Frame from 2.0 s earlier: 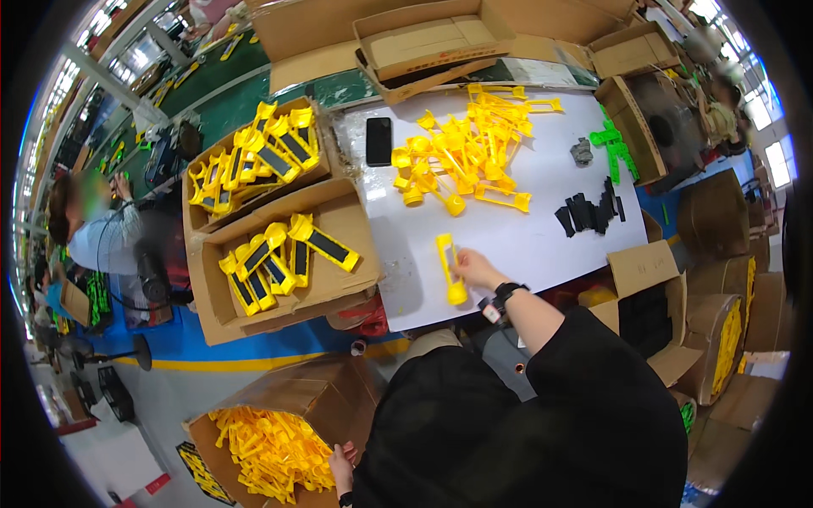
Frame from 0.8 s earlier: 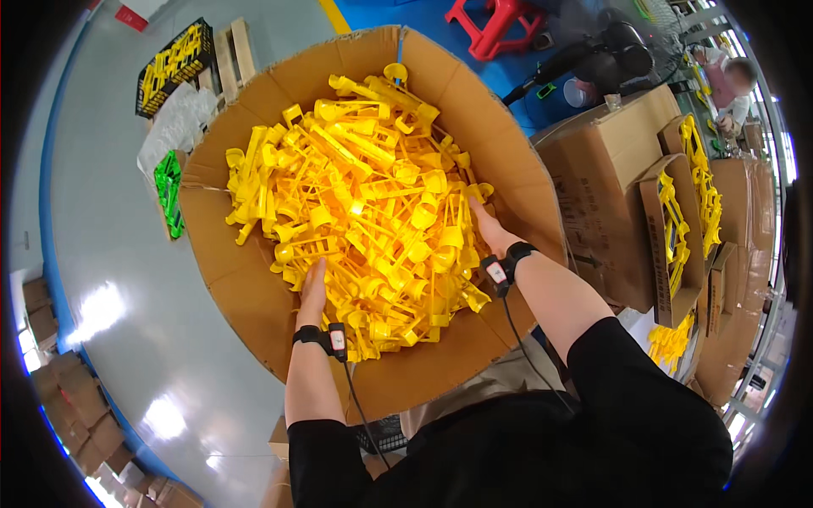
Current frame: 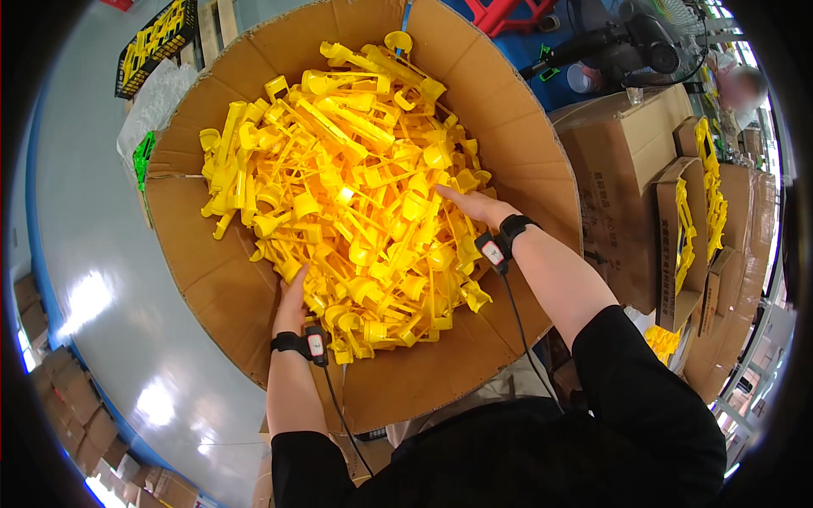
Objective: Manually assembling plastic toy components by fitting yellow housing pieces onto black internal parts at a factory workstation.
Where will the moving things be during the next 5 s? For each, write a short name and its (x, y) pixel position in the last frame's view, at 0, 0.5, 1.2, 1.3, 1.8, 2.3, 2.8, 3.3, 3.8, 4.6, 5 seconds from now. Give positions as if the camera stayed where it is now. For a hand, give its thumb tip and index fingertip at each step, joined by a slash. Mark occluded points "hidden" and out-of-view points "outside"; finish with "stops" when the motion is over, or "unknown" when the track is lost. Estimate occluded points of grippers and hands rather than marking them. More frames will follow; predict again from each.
bunch of yellow plastic housings: (381, 254) (373, 257) (368, 262) (369, 261) (363, 263) (351, 266) (360, 283) (403, 305) (494, 304) (688, 370) (742, 363)
left hand: (302, 267)/(303, 269) (307, 266)/(314, 269) (312, 261)/(322, 263) (316, 260)/(325, 263) (312, 255)/(334, 258) (319, 262)/(340, 265) (321, 300)/(344, 291) (346, 324)/(375, 302) (424, 316)/(447, 289) (557, 368)/(536, 301) (740, 358)/(721, 331)
right hand: (438, 191)/(453, 198) (433, 189)/(433, 203) (398, 205)/(405, 215) (400, 204)/(402, 214) (386, 217)/(388, 228) (371, 237)/(371, 248) (385, 279)/(389, 262) (438, 304)/(425, 274) (530, 296)/(494, 259) (690, 364)/(642, 294) (728, 395)/(726, 351)

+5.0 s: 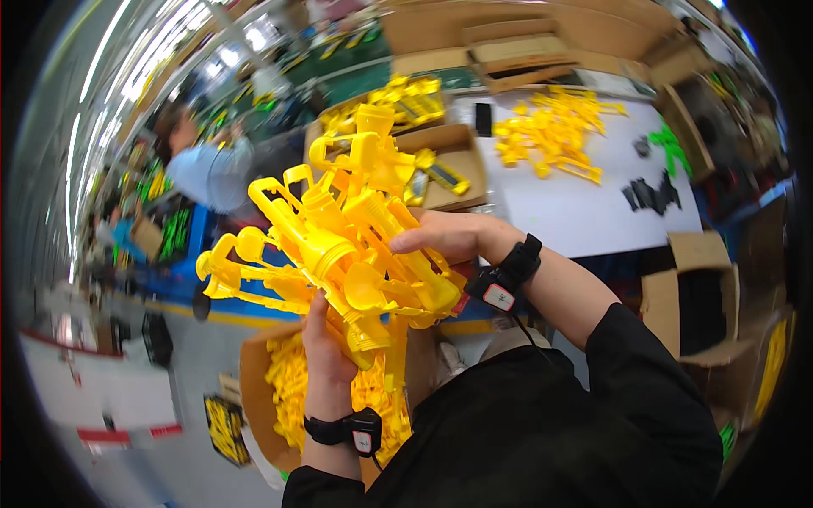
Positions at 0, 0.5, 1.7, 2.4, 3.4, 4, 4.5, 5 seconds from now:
bunch of yellow plastic housings: (349, 241) (595, 96) (586, 103) (575, 104) hidden hidden hidden hidden
left hand: (314, 290)/(339, 271) (571, 94)/(569, 93) (570, 101)/(575, 114) (491, 211)/(489, 213) (399, 425)/(413, 432) (388, 421)/(409, 416) (386, 418)/(401, 411) (388, 423)/(403, 428)
right hand: (388, 247)/(370, 240) (624, 114)/(600, 108) (599, 98)/(604, 108) (534, 240)/(528, 242) (378, 356)/(396, 330) (388, 373)/(399, 334) (382, 382)/(397, 350) (375, 360)/(395, 331)

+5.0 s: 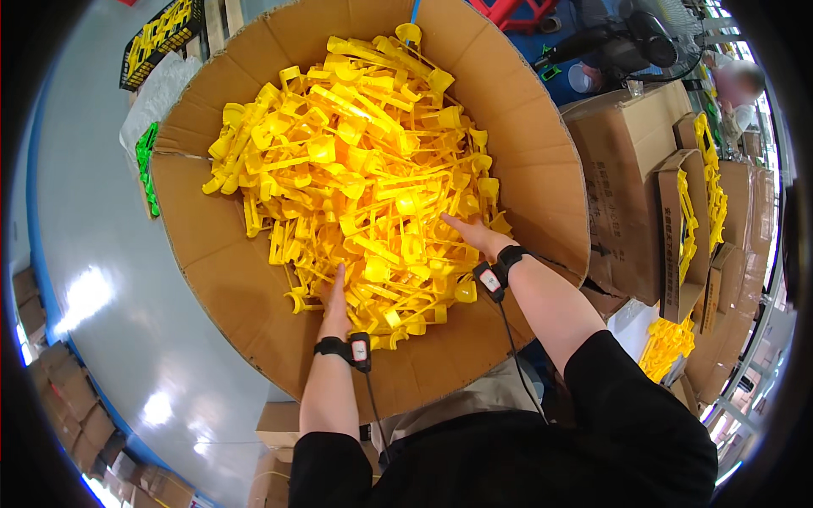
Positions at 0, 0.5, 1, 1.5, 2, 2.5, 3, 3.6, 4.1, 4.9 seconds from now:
bunch of yellow plastic housings: (399, 264) (397, 270) (401, 271) (394, 270) (401, 269) (413, 265) (419, 261) (393, 225) (384, 191) (397, 174)
left hand: (339, 267)/(328, 277) (347, 265)/(342, 270) (350, 262)/(358, 267) (329, 247)/(339, 255) (338, 254)/(359, 253) (366, 257)/(382, 262) (383, 270)/(398, 269) (363, 257)/(348, 228) (350, 246)/(331, 201) (359, 245)/(335, 193)
right hand: (444, 217)/(476, 217) (436, 252)/(469, 219) (445, 235)/(452, 251) (438, 236)/(454, 253) (433, 240)/(446, 255) (442, 236)/(437, 249) (444, 239)/(431, 240) (436, 214)/(412, 211) (432, 169)/(400, 168) (474, 138)/(422, 132)

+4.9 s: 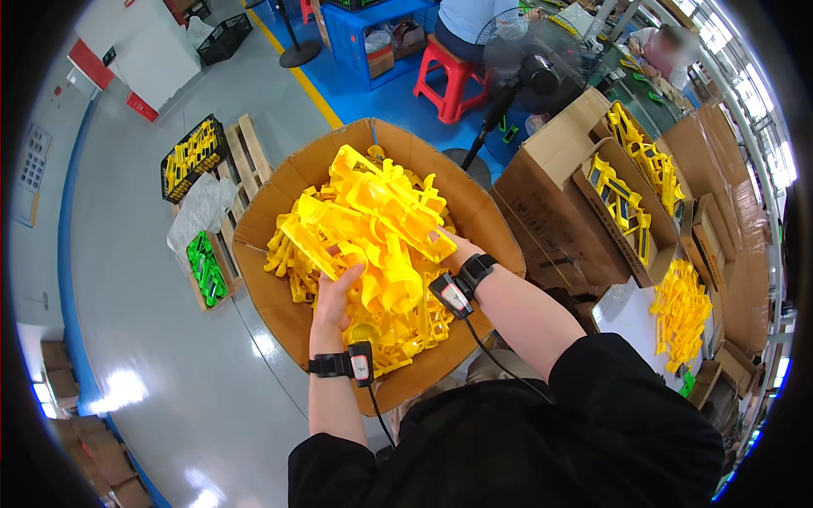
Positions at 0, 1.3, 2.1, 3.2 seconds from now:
bunch of yellow plastic housings: (371, 231) (533, 167) (727, 321) (698, 308)
left hand: (358, 267)/(345, 248) (492, 191)/(481, 152) (729, 317)/(730, 301) (692, 297)/(698, 278)
right hand: (397, 204)/(382, 210) (583, 157)/(556, 140) (733, 334)/(733, 321) (711, 328)/(707, 329)

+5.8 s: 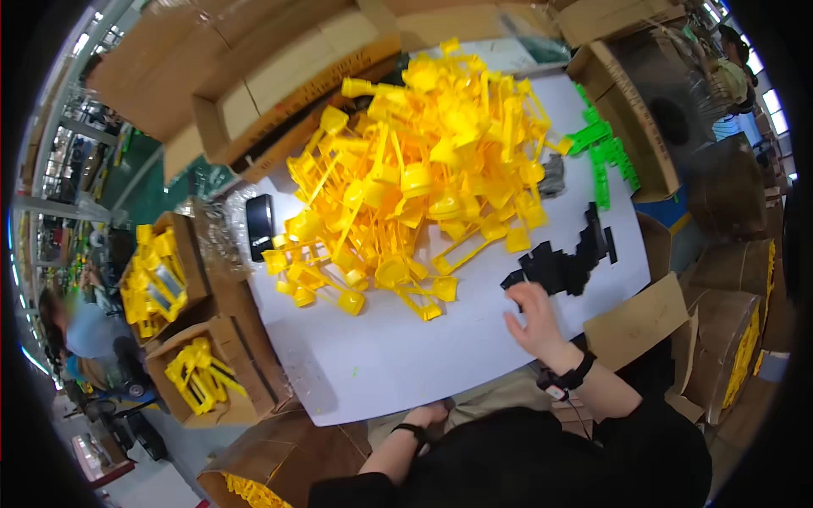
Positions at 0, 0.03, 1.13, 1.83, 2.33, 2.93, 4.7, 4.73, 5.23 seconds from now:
yellow plastic housing: (409, 288) (409, 288) (409, 288) (409, 288) (400, 287) (413, 334) (407, 347) (407, 347) (415, 360)
flat black rectangular strip: (514, 281) (514, 281) (514, 281) (514, 281) (498, 285) (498, 285) (420, 346) (420, 346) (425, 354)
flat black rectangular strip: hidden hidden hidden (508, 287) (505, 294) (504, 295) (505, 320) stops
left hand: (447, 409)/(441, 403) (446, 404)/(439, 397) (473, 389)/(475, 385) (451, 401)/(447, 393) (416, 287)/(389, 273) (428, 337)/(414, 334) (412, 338)/(413, 334) (411, 338)/(413, 334) (417, 341)/(418, 332)
right hand: (511, 312)/(512, 295) (500, 322)/(499, 305) (505, 341)/(499, 324) (485, 330)/(484, 313) (480, 325)/(486, 303) (484, 320)/(494, 298) (423, 359)/(427, 342) (421, 359)/(425, 343) (432, 348)/(426, 351)

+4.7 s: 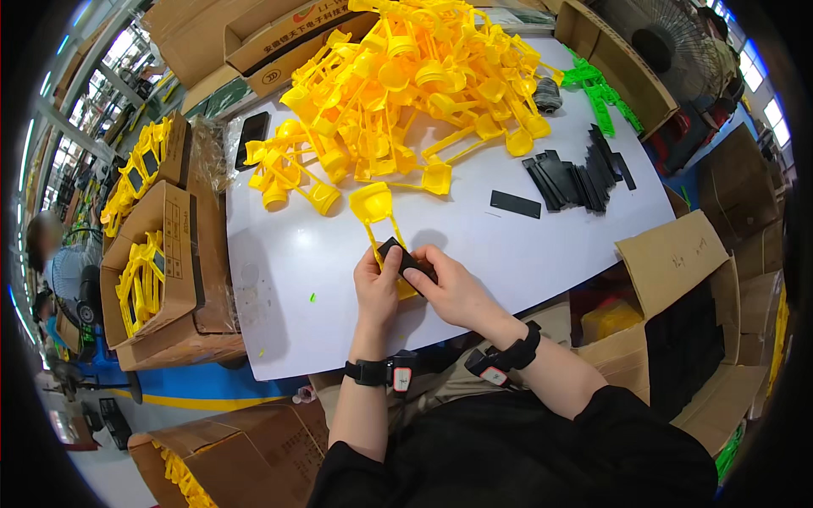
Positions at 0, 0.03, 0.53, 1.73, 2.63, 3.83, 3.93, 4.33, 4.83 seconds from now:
yellow plastic housing: (385, 237) (385, 238) (392, 243) (404, 252) (407, 252) (430, 258) (429, 261) (428, 263) (432, 256)
flat black rectangular strip: (406, 262) (406, 262) (411, 265) (416, 259) (422, 258) (445, 268) stops
left hand: (397, 249)/(398, 249) (396, 249)/(398, 248) (401, 239)/(403, 235) (405, 238)/(417, 246) (406, 234)/(416, 243) (429, 241)/(432, 240) (427, 243)/(429, 240) (422, 243)/(423, 240) (436, 245)/(442, 253)
right hand: (408, 278)/(416, 261) (406, 279)/(414, 262) (420, 249)/(413, 268) (429, 270)/(432, 260) (429, 263)/(428, 253) (458, 271)/(455, 261) (455, 274)/(451, 265) (458, 281)/(455, 270) (462, 288)/(461, 286)

